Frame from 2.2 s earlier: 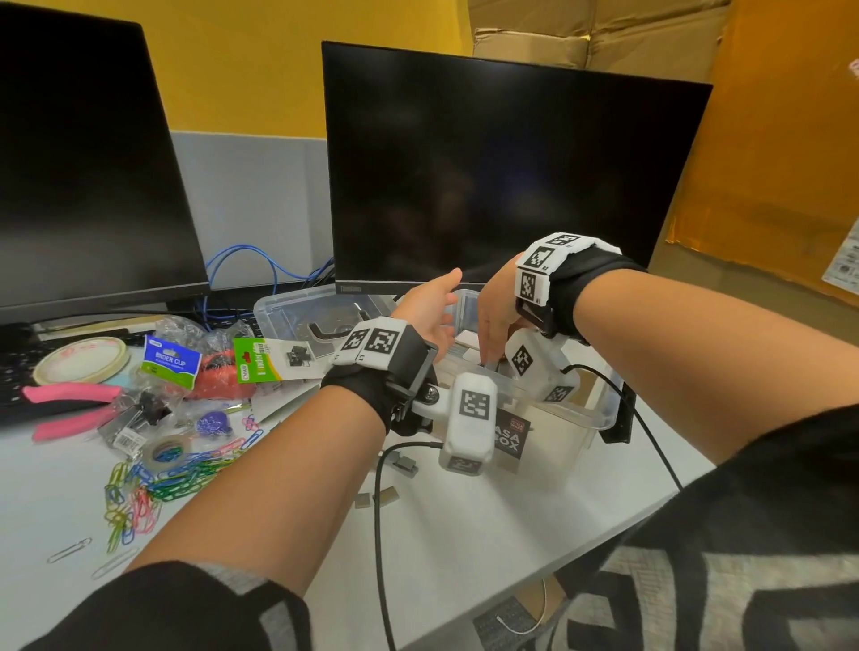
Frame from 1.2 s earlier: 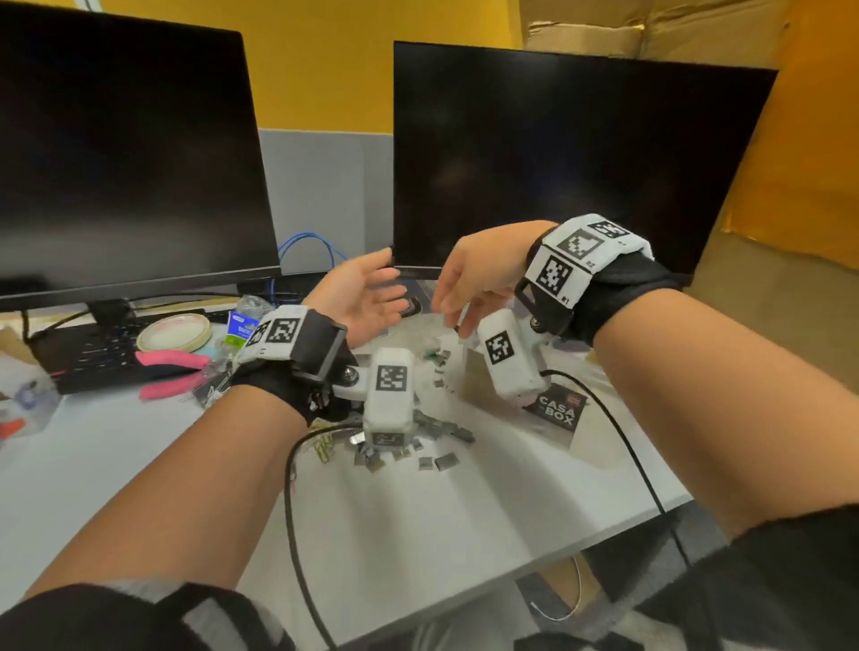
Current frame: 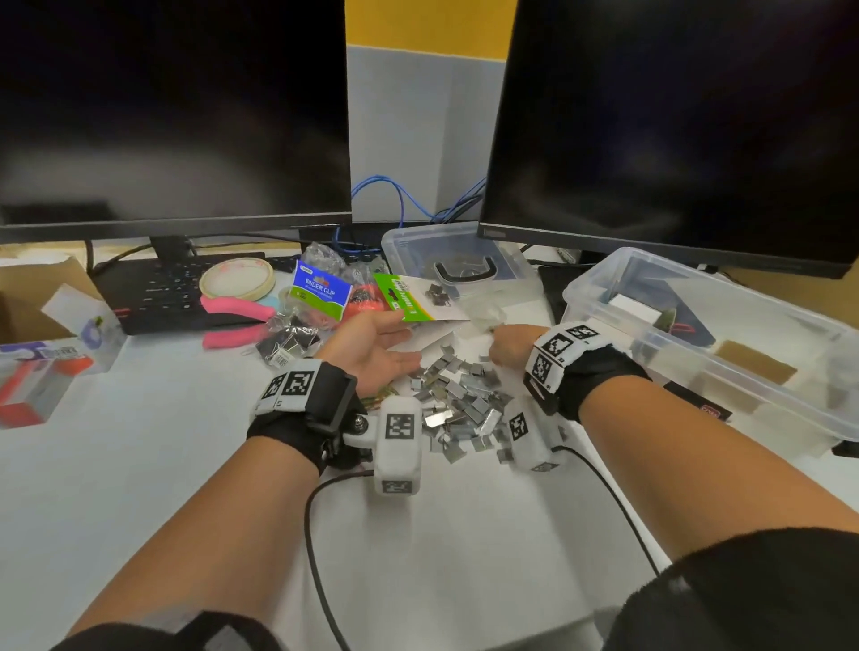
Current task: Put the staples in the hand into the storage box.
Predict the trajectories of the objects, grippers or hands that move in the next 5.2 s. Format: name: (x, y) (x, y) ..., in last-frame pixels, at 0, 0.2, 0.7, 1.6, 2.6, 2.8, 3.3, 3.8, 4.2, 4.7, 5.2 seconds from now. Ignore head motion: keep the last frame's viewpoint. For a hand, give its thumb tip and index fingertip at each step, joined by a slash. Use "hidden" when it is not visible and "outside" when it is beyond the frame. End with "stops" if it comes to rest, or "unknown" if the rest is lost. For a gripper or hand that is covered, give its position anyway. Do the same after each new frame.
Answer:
green and white binder clip package: (420, 298) (420, 298) (420, 298) (420, 298) (422, 310) (420, 307) (428, 288) (201, 335) (213, 365) (226, 401) (226, 401)
handful of staple strips: hidden hidden hidden (447, 332) (418, 350) (415, 347) (355, 347) (152, 377) (275, 363) (394, 350) (382, 375)
left hand: (404, 319)/(411, 316) (404, 326)/(417, 329) (405, 331)/(425, 327) (411, 322)/(435, 321) (416, 321)/(439, 331) (415, 320)/(439, 328) (379, 303)/(398, 321) (148, 328)/(158, 345) (237, 321)/(229, 286) (397, 339)/(391, 303) (395, 355)/(404, 338)
right hand: (495, 348)/(500, 350) (498, 358)/(487, 360) (465, 360)/(460, 357) (449, 321)/(456, 319) (453, 306)/(463, 299) (447, 315)/(467, 294) (475, 294)/(469, 286) (253, 345)/(247, 343) (373, 320)/(367, 316) (468, 373)/(464, 368) (413, 421)/(412, 414)

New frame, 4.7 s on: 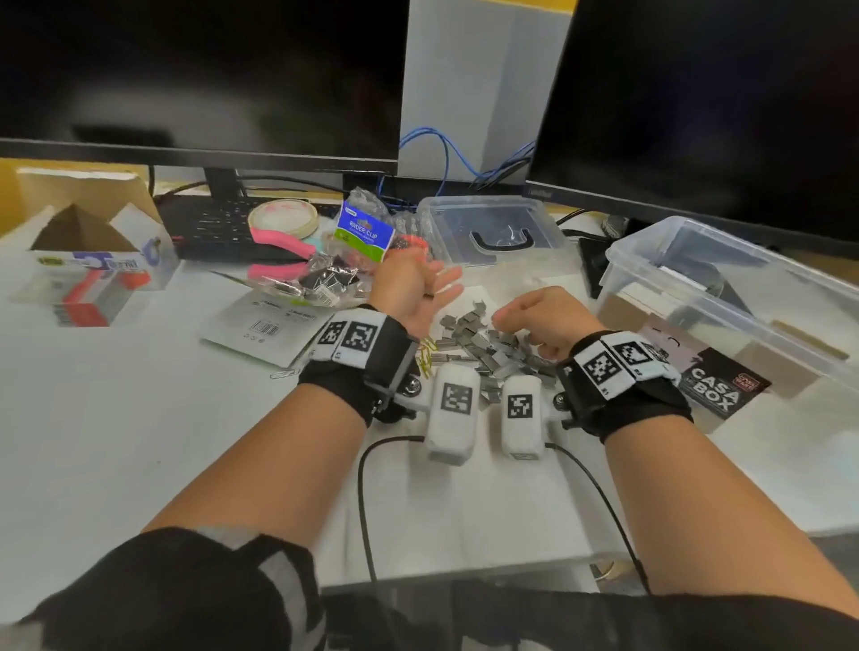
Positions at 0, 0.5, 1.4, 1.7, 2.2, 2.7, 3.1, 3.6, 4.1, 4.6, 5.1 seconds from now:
handful of staple strips: (428, 295) (413, 320) (450, 325) (466, 334) (461, 331) (462, 331) (462, 333) (467, 334) (489, 349) (468, 331) (450, 314)
long staple strip: hidden hidden hidden hidden hidden hidden (529, 349) (539, 337) (510, 347) (483, 325) (466, 307)
left hand: (432, 283)/(429, 250) (428, 300)/(438, 287) (457, 279)/(491, 294) (481, 325)/(501, 308) (472, 300)/(492, 304) (475, 305)/(493, 309) (476, 307)/(492, 311) (479, 300)/(499, 315) (509, 322)/(524, 333) (477, 298)/(495, 310) (447, 275)/(474, 291)
right hand: (499, 325)/(494, 321) (440, 364)/(440, 357) (454, 293)/(455, 299) (550, 319)/(537, 302) (539, 348)/(527, 332) (510, 343)/(522, 326) (520, 336)/(532, 323) (530, 298)/(536, 283) (543, 303)/(539, 305) (562, 312)/(567, 319) (521, 286)/(539, 291)

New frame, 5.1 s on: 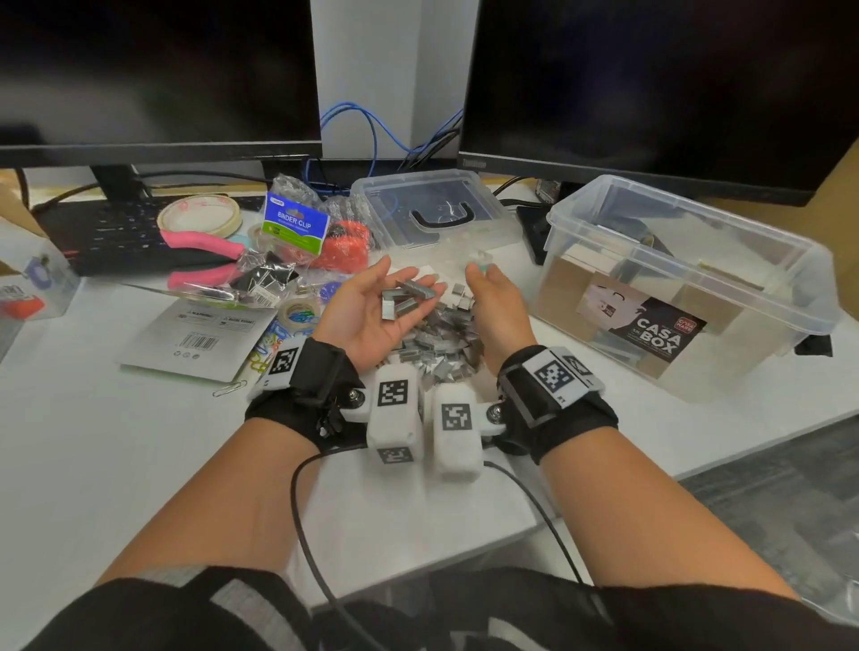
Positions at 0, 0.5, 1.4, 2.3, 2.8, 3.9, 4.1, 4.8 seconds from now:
pile of staple strips: (440, 344) (432, 337) (414, 326) stops
handful of staple strips: (401, 298) (390, 292) (390, 295) (389, 295) (378, 290) (383, 298) stops
small clear plastic case: (464, 258) (464, 258) (443, 258) (409, 257) stops
long staple strip: (417, 289) (404, 283) (404, 284) (402, 286) (391, 280) hidden hidden hidden
left hand: (393, 257)/(423, 271) (374, 250)/(411, 265) (374, 253)/(409, 265) (372, 253)/(408, 266) (339, 246)/(393, 261) (390, 273)/(398, 269) (392, 279)/(397, 270) (384, 265)/(395, 269)
right hand: (470, 260)/(487, 263) (446, 284)/(438, 309) (477, 253)/(502, 230) (451, 289)/(451, 277) (407, 310)/(416, 310) (446, 269)/(442, 281) (450, 296)/(454, 305) (441, 266)/(442, 270)

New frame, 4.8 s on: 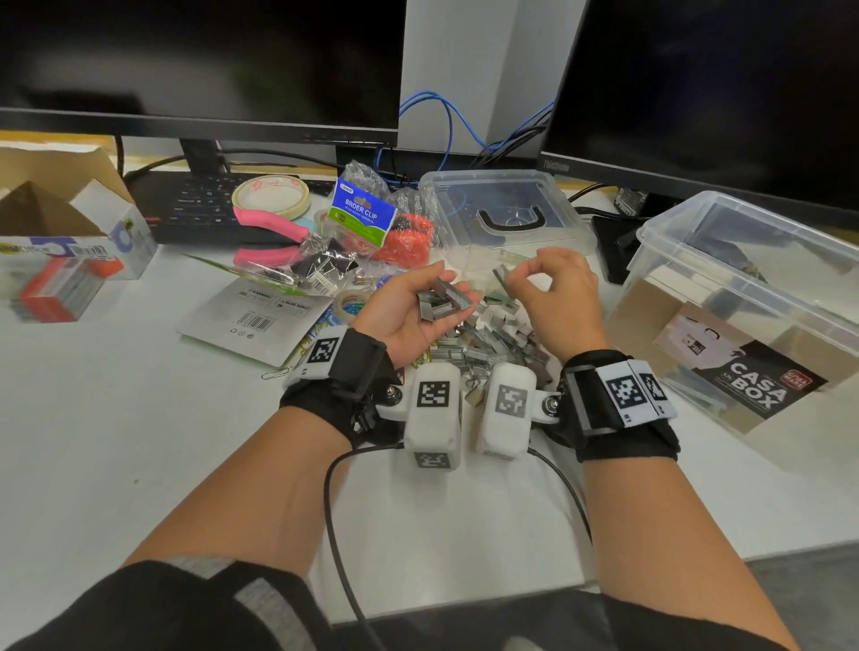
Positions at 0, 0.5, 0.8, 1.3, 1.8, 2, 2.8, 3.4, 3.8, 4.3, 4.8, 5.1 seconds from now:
handful of staple strips: (440, 299) (426, 287) (421, 288) (423, 288) (424, 288) (425, 291) (427, 289) (418, 287) (423, 289) (432, 298) (424, 295) (424, 296)
left hand: (448, 266)/(458, 271) (433, 268)/(445, 264) (426, 265)/(438, 260) (431, 264)/(443, 254) (416, 244)/(443, 258) (417, 254)/(447, 266) (415, 246)/(445, 263) (411, 250)/(433, 259) (420, 252)/(442, 264) (450, 277)/(459, 273) (440, 273)/(446, 270) (440, 273)/(447, 268)
right hand: (507, 274)/(507, 278) (473, 278)/(477, 291) (448, 330)/(443, 317) (448, 327)/(451, 325) (480, 276)/(483, 280) (478, 266)/(482, 266) (456, 283)/(464, 293) (444, 353)/(443, 340) (472, 275)/(476, 272) (474, 282)/(474, 286) (449, 368)/(458, 352) (472, 301)/(480, 305)

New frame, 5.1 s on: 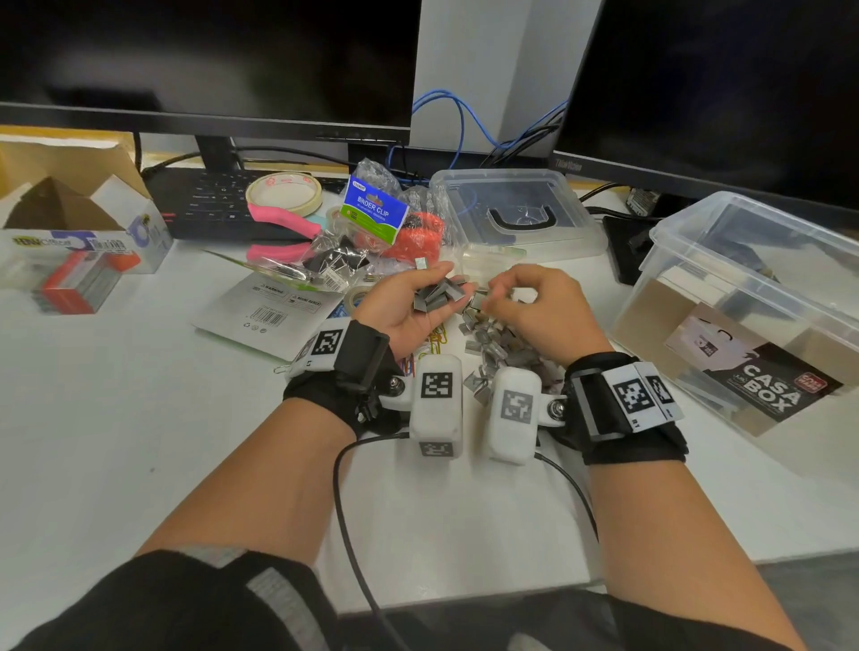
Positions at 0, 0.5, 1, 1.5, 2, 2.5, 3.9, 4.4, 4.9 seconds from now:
handful of staple strips: (435, 294) (456, 296) (437, 289) (434, 287) (434, 286) (452, 297) hidden hidden hidden
left hand: (451, 271)/(457, 266) (466, 263)/(482, 269) (448, 266)/(459, 265) (445, 264)/(456, 263) (443, 256)/(452, 261) (467, 268)/(483, 268) (750, 320)/(733, 305) (768, 340)/(748, 319) (822, 315)/(805, 302)
right hand: (482, 299)/(490, 303) (486, 254)/(477, 254) (490, 295)/(473, 288) (489, 305)/(472, 311) (491, 275)/(497, 284) (479, 260)/(476, 257) outside outside outside

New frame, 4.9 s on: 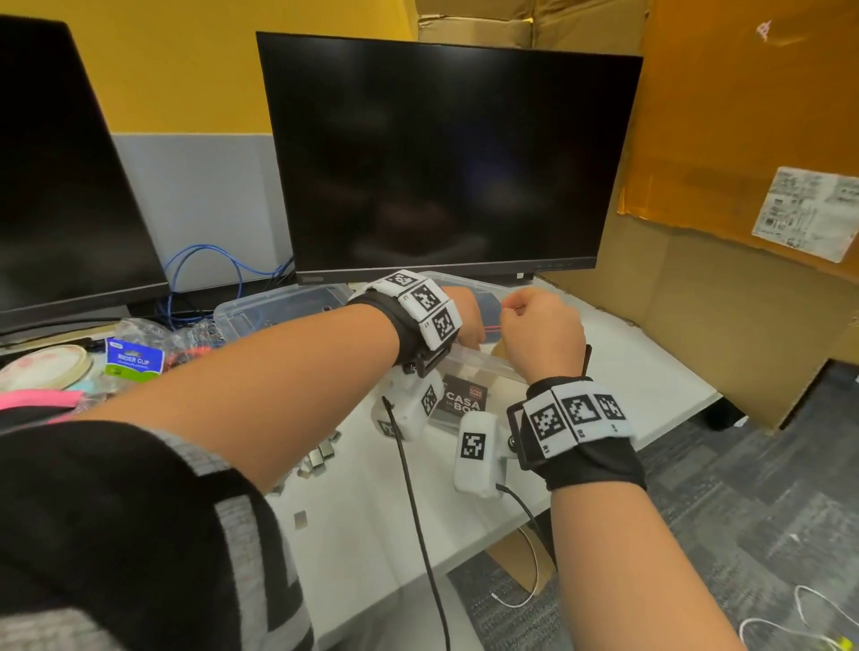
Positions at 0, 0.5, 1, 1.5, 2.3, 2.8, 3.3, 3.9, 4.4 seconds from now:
few short staple strips: hidden hidden hidden (305, 431) (255, 422) (242, 427) stops
left hand: (478, 343)/(477, 335) (293, 344)/(304, 326) (267, 420)/(279, 400) (253, 402)/(271, 394) (244, 386)/(283, 396) (238, 394)/(263, 396) stops
right hand: (515, 301)/(505, 296) (332, 361)/(331, 358) (312, 454)/(322, 431) (296, 449)/(307, 424) (271, 402)/(262, 387) (286, 465)/(291, 441) (291, 460)/(296, 456) (300, 467)/(292, 442) (254, 413)/(255, 388)

